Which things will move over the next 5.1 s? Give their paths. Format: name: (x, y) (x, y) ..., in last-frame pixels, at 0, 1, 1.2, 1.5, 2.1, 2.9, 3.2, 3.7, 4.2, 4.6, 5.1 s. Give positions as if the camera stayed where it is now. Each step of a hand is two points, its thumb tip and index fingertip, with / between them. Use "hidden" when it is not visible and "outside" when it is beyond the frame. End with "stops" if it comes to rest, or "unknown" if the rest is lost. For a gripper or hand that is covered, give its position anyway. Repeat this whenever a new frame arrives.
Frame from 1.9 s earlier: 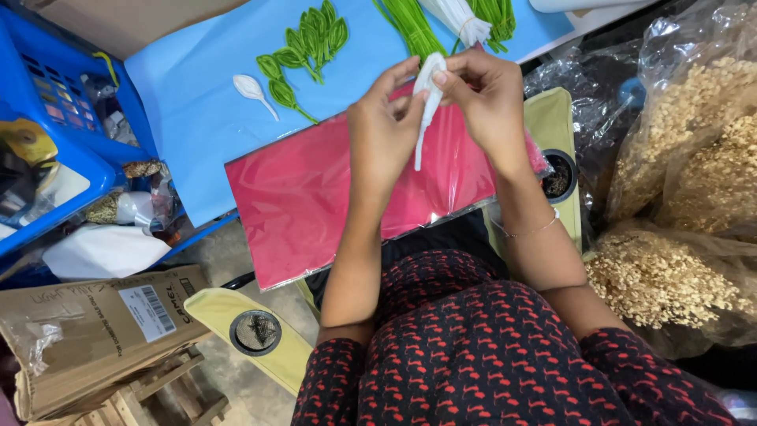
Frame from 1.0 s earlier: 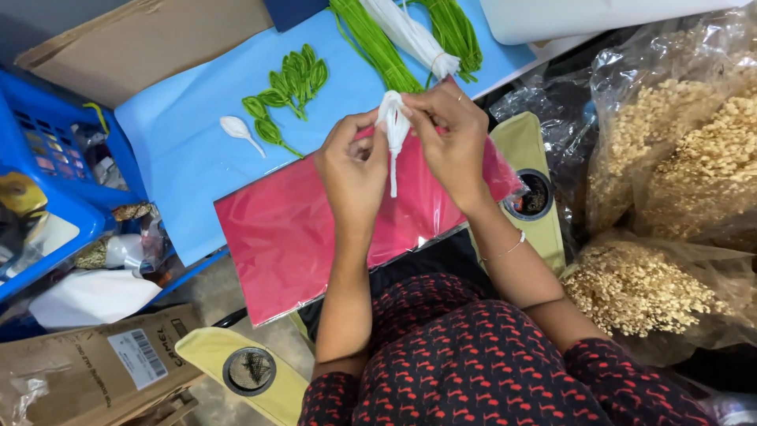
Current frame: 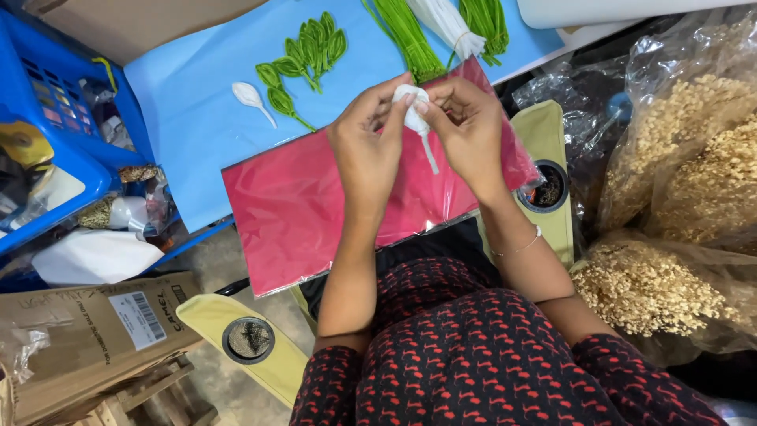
white pipe-cleaner petal with stem: (416, 114) (421, 87) (424, 87) (424, 92) (426, 95) (412, 98) (409, 102) (382, 103) (380, 106) (380, 117) (383, 110)
left hand: (406, 96)/(405, 77) (414, 94)/(409, 59) (411, 92)/(405, 72) (409, 96)/(407, 70) (412, 99)/(399, 71) (402, 91)/(411, 69) (403, 96)/(405, 71) (376, 96)/(381, 92) (392, 115)/(376, 91) (387, 114)/(385, 100) (370, 106)/(374, 91)
right hand: (415, 101)/(419, 103) (419, 93)/(425, 76) (423, 90)/(428, 81) (429, 86)/(437, 84) (421, 95)/(439, 75) (417, 89)/(417, 89) (415, 77)/(413, 74) (386, 74)/(380, 67) (392, 75)/(385, 63) (375, 91)/(373, 81) (388, 77)/(386, 76)

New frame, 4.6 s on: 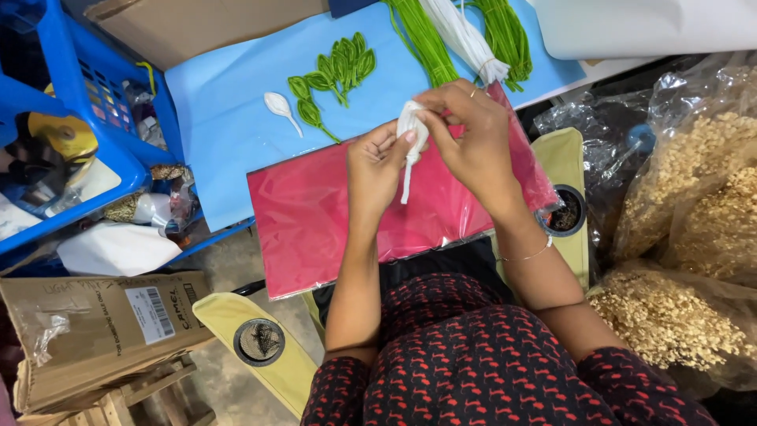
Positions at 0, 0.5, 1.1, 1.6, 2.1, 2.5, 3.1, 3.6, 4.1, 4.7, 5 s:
left hand: (418, 132)/(417, 118) (405, 123)/(410, 110) (403, 123)/(407, 110) (398, 121)/(405, 102) (411, 120)/(411, 104) (409, 120)/(412, 110) (409, 119)/(410, 97) (403, 123)/(409, 94) (410, 122)/(415, 92) (416, 119)/(429, 98) (425, 127)/(414, 98)
right hand: (412, 110)/(411, 100) (426, 98)/(424, 97) (420, 108)/(415, 105) (427, 107)/(409, 96) (415, 106)/(418, 105) (415, 107)/(412, 102) (425, 107)/(426, 100) (433, 108)/(422, 100) (428, 116)/(423, 114) (414, 132)/(420, 109) (419, 137)/(425, 108)

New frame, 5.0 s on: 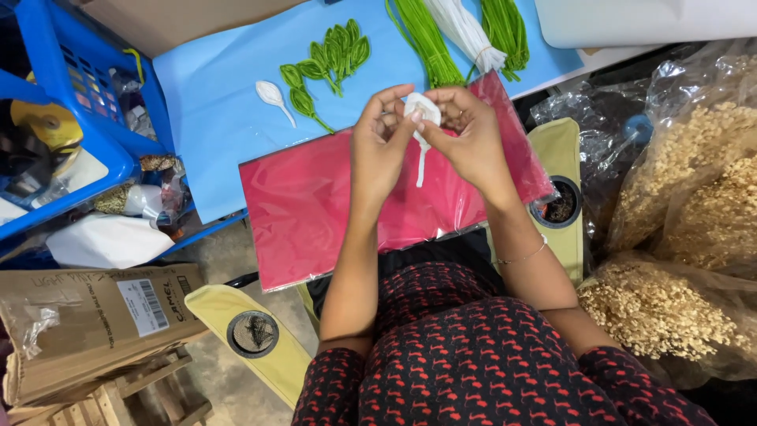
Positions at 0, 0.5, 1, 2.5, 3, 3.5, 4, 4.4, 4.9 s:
left hand: (420, 116)/(410, 86) (422, 106)/(415, 102) (419, 109)/(422, 105) (411, 117)/(422, 84) (420, 116)/(424, 101) (406, 111)/(409, 88) (418, 109)/(419, 95) (416, 110)/(421, 87) (423, 109)/(428, 86)
right hand: (414, 126)/(421, 96) (428, 109)/(434, 87) (426, 119)/(433, 103) (433, 110)/(430, 130) (432, 113)/(432, 115) (422, 140)/(424, 127) (420, 144)/(423, 133) (423, 143)/(429, 134) (425, 142)/(432, 136)

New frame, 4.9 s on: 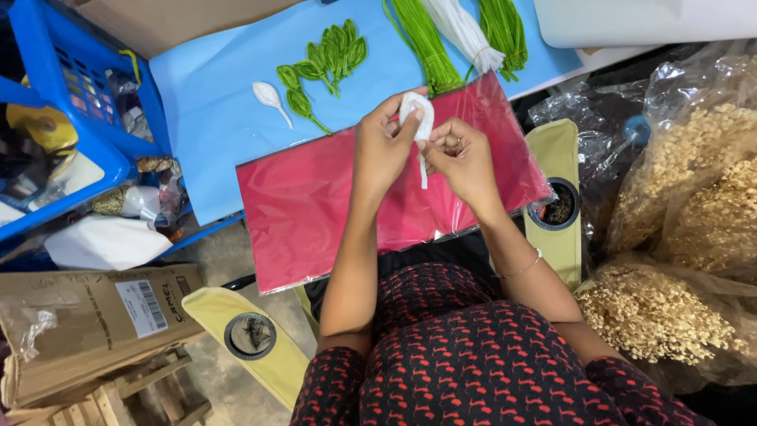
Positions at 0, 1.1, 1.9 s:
white pipe-cleaner petal with stem: (419, 122) (418, 136) (381, 121)
left hand: (418, 113)/(423, 90) (412, 133)/(417, 92) (398, 140)/(403, 131)
right hand: (421, 146)/(428, 139) (427, 121)/(427, 121) (397, 165)/(400, 173)

